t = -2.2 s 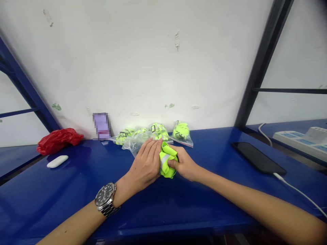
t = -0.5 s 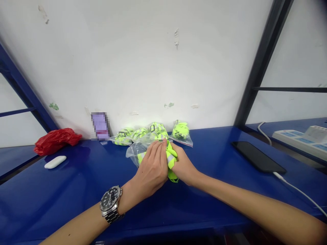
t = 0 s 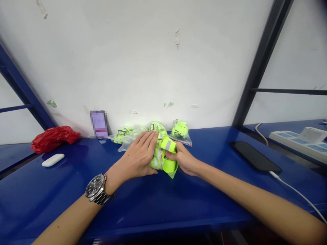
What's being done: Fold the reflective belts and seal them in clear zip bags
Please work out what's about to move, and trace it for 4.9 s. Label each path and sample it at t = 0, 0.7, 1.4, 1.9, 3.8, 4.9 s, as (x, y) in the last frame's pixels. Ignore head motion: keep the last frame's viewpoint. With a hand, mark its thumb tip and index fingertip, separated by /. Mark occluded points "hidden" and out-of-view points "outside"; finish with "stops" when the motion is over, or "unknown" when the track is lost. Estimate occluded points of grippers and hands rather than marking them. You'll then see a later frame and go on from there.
neon yellow reflective belt: (164, 156) (167, 159) (165, 156) (168, 166) (162, 167) (158, 167)
clear zip bag: (153, 158) (133, 150) (137, 144) (138, 143) (152, 151) (155, 149)
left hand: (157, 166)/(161, 136) (160, 165)/(164, 145) (163, 161)/(166, 142) (159, 156)/(166, 144) (164, 169)/(157, 140) (163, 170)/(156, 141)
right hand: (161, 155)/(160, 146) (159, 163)/(164, 150) (163, 162)/(164, 148) (164, 149)/(164, 148) (163, 153)/(167, 153) (162, 154)/(168, 154)

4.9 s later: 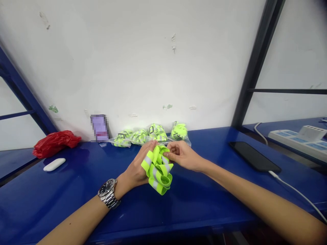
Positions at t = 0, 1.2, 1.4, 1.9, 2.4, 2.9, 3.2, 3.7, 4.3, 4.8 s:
neon yellow reflective belt: (158, 169) (160, 156) (163, 159) (151, 151) (162, 155) (145, 154) (140, 152) (146, 155) (145, 151) (165, 160)
clear zip bag: (156, 151) (142, 148) (142, 151) (146, 152) (141, 152) (143, 156) (139, 153) (145, 155) (166, 166) (167, 163)
left hand: (164, 172)/(156, 144) (166, 165)/(150, 134) (169, 165)/(156, 137) (172, 169)/(177, 151) (166, 163)/(157, 138) (170, 167)/(177, 151) (169, 163)/(165, 144) (174, 166)/(190, 162) (172, 166)/(172, 147) (173, 163)/(161, 142)
right hand: (162, 156)/(168, 156) (164, 170)/(159, 140) (162, 164)/(161, 145) (164, 158)/(171, 156) (159, 168)/(159, 150) (162, 161)/(167, 159) (164, 156)/(160, 152) (166, 160)/(173, 160) (166, 154)/(176, 154) (164, 151)/(170, 149)

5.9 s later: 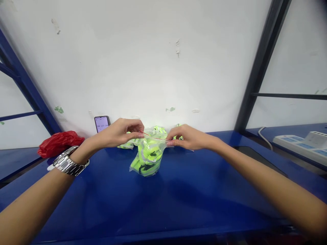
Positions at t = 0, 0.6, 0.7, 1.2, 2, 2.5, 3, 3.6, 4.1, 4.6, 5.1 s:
neon yellow reflective belt: (147, 158) (158, 155) (160, 153) (164, 157) (163, 157) (164, 156) (164, 158) (166, 156) (167, 157) (168, 158) (168, 160)
clear zip bag: (148, 154) (158, 152) (160, 149) (164, 154) (163, 154) (164, 153) (164, 155) (166, 154) (168, 154) (168, 155) (168, 157)
left hand: (145, 135)/(142, 136) (144, 133)/(143, 135) (144, 132)/(144, 132) (146, 137)/(148, 130) (152, 138)/(151, 140) (150, 139)/(151, 142) (153, 140)/(154, 142) (155, 139)/(156, 141) (158, 140)/(159, 142) stops
right hand: (168, 144)/(166, 145) (176, 135)/(176, 136) (177, 133)/(177, 135) (180, 136)/(177, 138) (175, 138)/(176, 139) (176, 138)/(178, 141) (176, 139)/(178, 142) (175, 138)/(177, 140) (174, 140)/(176, 142) (173, 139)/(174, 142) (171, 141)/(172, 143)

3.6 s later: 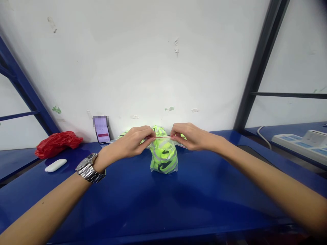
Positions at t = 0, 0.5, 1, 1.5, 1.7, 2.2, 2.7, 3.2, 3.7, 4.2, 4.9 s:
neon yellow reflective belt: (164, 157) (165, 158) (165, 159) (166, 161) (165, 161) (165, 161) (166, 161) (169, 165) (196, 136) stops
clear zip bag: (164, 154) (165, 156) (165, 157) (166, 158) (165, 158) (165, 158) (166, 157) (169, 163) (196, 136) (200, 137) (200, 137)
neon yellow reflective belt with black buckle: (123, 138) (123, 138) (123, 138) (123, 138) (123, 138) (123, 138) (123, 138) (123, 138) (123, 138) (114, 133) (157, 151)
clear zip bag: (122, 138) (122, 138) (122, 138) (122, 138) (122, 138) (122, 138) (122, 138) (122, 138) (122, 138) (114, 133) (160, 152)
left hand: (153, 139)/(155, 141) (157, 140)/(157, 143) (158, 140)/(158, 143) (159, 141)/(159, 143) (160, 141)/(159, 144) (161, 141)/(160, 144) (152, 138)/(148, 142) (161, 139)/(161, 141) (118, 147)/(119, 143) (109, 133)/(109, 135) (161, 169)/(161, 172)
right hand: (174, 138)/(176, 141) (173, 140)/(175, 142) (172, 140)/(173, 142) (169, 141)/(171, 143) (167, 141)/(170, 143) (166, 141)/(170, 143) (180, 140)/(181, 143) (177, 163)/(167, 142) (197, 140)/(196, 130) (197, 135)/(199, 130) (163, 163)/(168, 170)

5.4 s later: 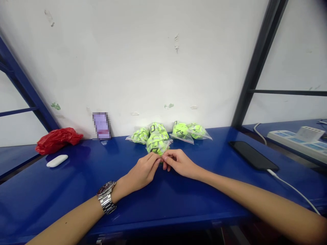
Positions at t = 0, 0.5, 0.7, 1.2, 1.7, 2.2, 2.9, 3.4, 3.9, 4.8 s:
neon yellow reflective belt with black buckle: (158, 144) (149, 153) (147, 157) (149, 165) (146, 167) (139, 173) (149, 169) (152, 159) (156, 163) (161, 169)
clear zip bag: (158, 144) (153, 150) (153, 153) (156, 159) (153, 160) (149, 160) (153, 158) (147, 149) (140, 152) (137, 152)
left hand: (159, 162)/(162, 165) (157, 165)/(158, 168) (150, 159)/(149, 163) (144, 152)/(145, 152) (143, 147)/(142, 152) (142, 149)/(135, 151) (138, 145)/(136, 152) (128, 141)/(130, 142) (130, 143)/(131, 147) (118, 139)/(118, 143)
right hand: (162, 157)/(162, 164) (160, 162)/(161, 167) (165, 160)/(168, 165) (167, 150)/(165, 151) (169, 150)/(179, 148) (162, 160)/(160, 157) (172, 155)/(178, 155) (182, 144)/(189, 143) unknown

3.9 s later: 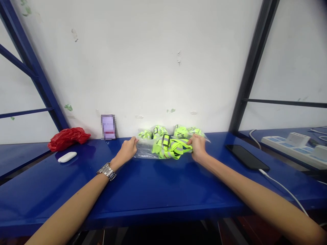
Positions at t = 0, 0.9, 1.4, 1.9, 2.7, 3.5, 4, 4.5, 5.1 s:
neon yellow reflective belt with black buckle: (164, 149) (168, 157) (172, 156) (171, 154) (165, 151) (153, 154) (156, 155) (154, 157) (164, 133)
clear zip bag: (147, 148) (143, 149) (145, 126) (155, 125) (157, 126) (157, 126) (157, 126) (157, 126) hidden
left hand: (137, 141)/(137, 145) (127, 137)/(126, 141) (136, 119)/(136, 123) (146, 119)/(141, 117) (153, 155)/(155, 149) (138, 149)/(134, 153) (146, 152)/(143, 155) (131, 140)/(127, 144) (170, 155)/(163, 133)

